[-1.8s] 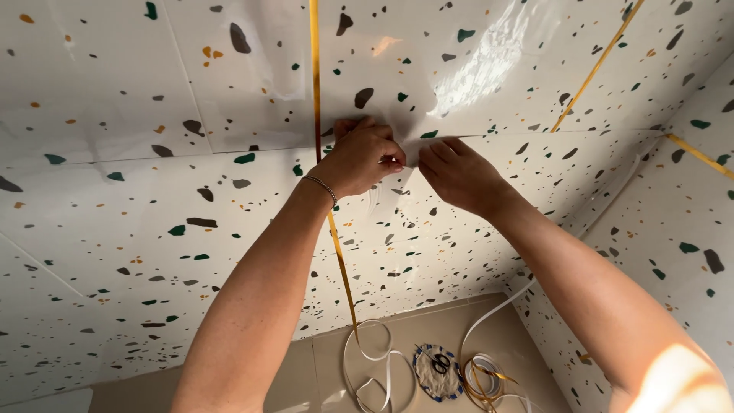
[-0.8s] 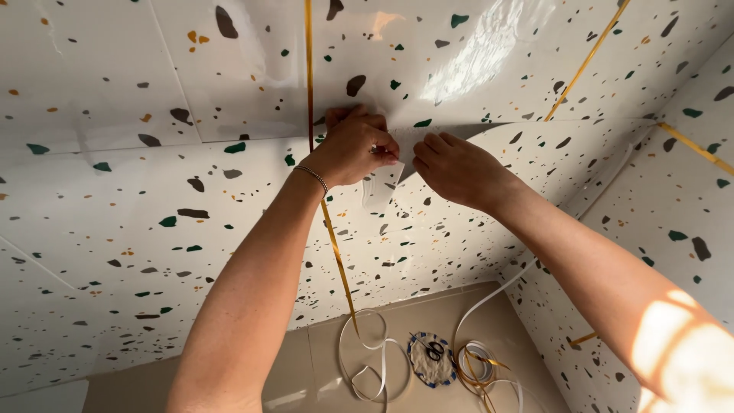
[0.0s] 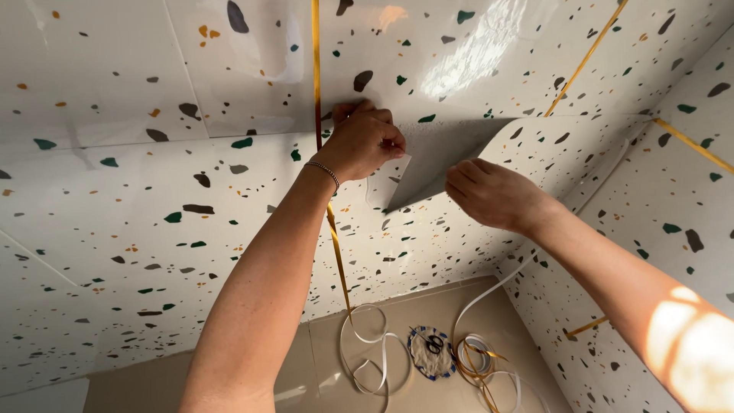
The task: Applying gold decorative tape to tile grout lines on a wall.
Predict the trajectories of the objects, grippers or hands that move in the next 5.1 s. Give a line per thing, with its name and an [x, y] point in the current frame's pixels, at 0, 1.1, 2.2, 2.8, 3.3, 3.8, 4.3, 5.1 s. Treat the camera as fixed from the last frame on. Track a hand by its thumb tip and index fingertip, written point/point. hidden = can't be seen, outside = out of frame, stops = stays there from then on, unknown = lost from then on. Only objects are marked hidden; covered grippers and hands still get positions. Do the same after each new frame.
terrazzo-patterned adhesive wall sheet: [514, 184] [531, 182] [500, 177] [493, 177] [501, 181] [507, 199] [527, 206] [545, 222]
left hand: [404, 157]/[399, 159] [377, 155]/[402, 134] [390, 165]/[389, 160] [394, 166]/[387, 162] [402, 169]/[394, 173] [423, 197]/[415, 198] [445, 222]/[439, 222] [460, 276]/[456, 275]
right hand: [464, 193]/[464, 186] [487, 204]/[478, 193] [408, 221]/[406, 219] [400, 222]/[394, 224] [405, 228]/[400, 229] [412, 241]/[408, 244] [420, 256]/[414, 252] [431, 282]/[415, 277]

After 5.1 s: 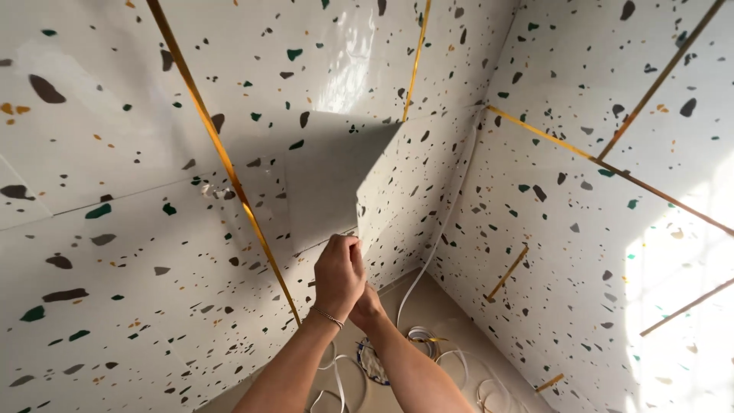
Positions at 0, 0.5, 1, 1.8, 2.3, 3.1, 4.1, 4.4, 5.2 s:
terrazzo-patterned adhesive wall sheet: [411, 184] [384, 199] [386, 170] [408, 150] [395, 148] [387, 151] [386, 149] stops
left hand: [359, 248]/[356, 249] [314, 237]/[311, 239] [293, 198]/[290, 199] [283, 179]/[275, 169] [285, 165]/[281, 165] [292, 187]/[288, 188] stops
right hand: [350, 272]/[335, 274] [344, 276]/[338, 281] [340, 188]/[341, 188] [324, 125]/[330, 123] [314, 122]/[321, 122] [309, 117]/[315, 114] [308, 113]/[315, 112] [307, 111]/[313, 109] [306, 112]/[310, 106]

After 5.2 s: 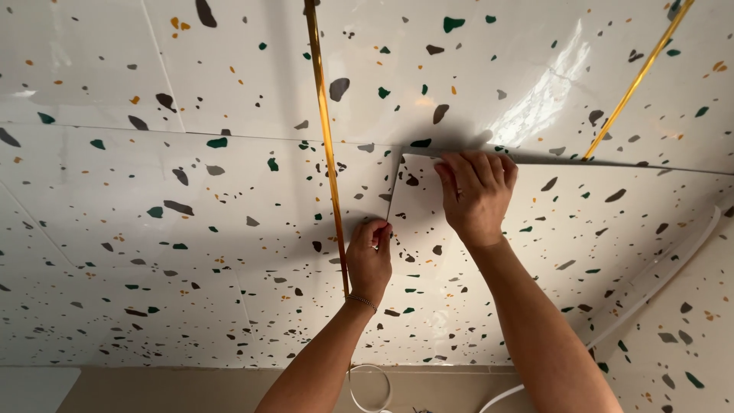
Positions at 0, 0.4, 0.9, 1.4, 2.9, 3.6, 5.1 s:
left hand: [389, 227]/[387, 226] [389, 227]/[387, 225] [389, 227]/[388, 225] [392, 237]/[386, 235] [394, 274]/[386, 242] [397, 285]/[387, 243] [376, 275]/[384, 256]
right hand: [439, 161]/[446, 156] [441, 157]/[445, 155] [440, 150]/[444, 152] [443, 150]/[446, 153] [419, 199]/[419, 177] [400, 235]/[395, 207] [396, 305]/[389, 269]

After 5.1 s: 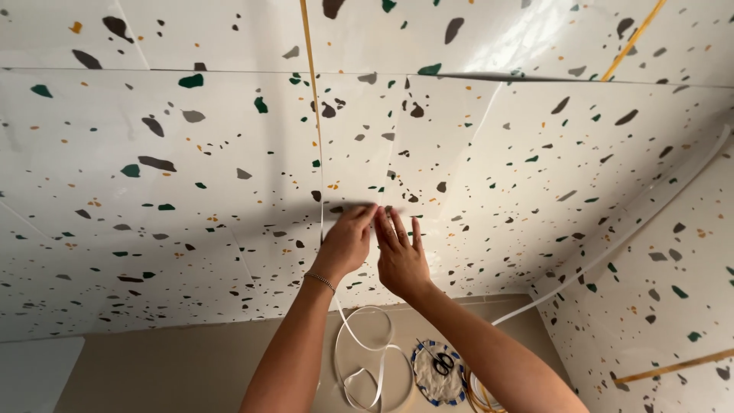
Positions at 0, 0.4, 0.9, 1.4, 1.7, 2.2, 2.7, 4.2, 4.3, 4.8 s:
round cloth pad with blue trim: [439, 372] [439, 372] [439, 372] [439, 372] [439, 372] [439, 372] [426, 345] [305, 204] [262, 188] [314, 130]
long gold tape strip with white backing: [320, 155] [320, 155] [320, 155] [320, 155] [320, 155] [320, 155] [359, 158] [239, 145] [225, 149] [242, 151]
left hand: [366, 222]/[374, 203] [370, 224]/[378, 201] [422, 272]/[432, 262] [418, 278]/[421, 283] [415, 273]/[420, 266] [390, 250]/[391, 240] [371, 236]/[363, 209] [264, 221]/[235, 200] [250, 223]/[222, 203] [249, 230]/[211, 202]
right hand: [387, 251]/[380, 216] [400, 262]/[388, 233] [433, 305]/[427, 301] [419, 368]/[430, 344] [429, 348]/[431, 333] [436, 339]/[454, 320] [411, 340]/[413, 343] [319, 217]/[305, 196] [290, 211]/[266, 190] [310, 174]/[317, 130]

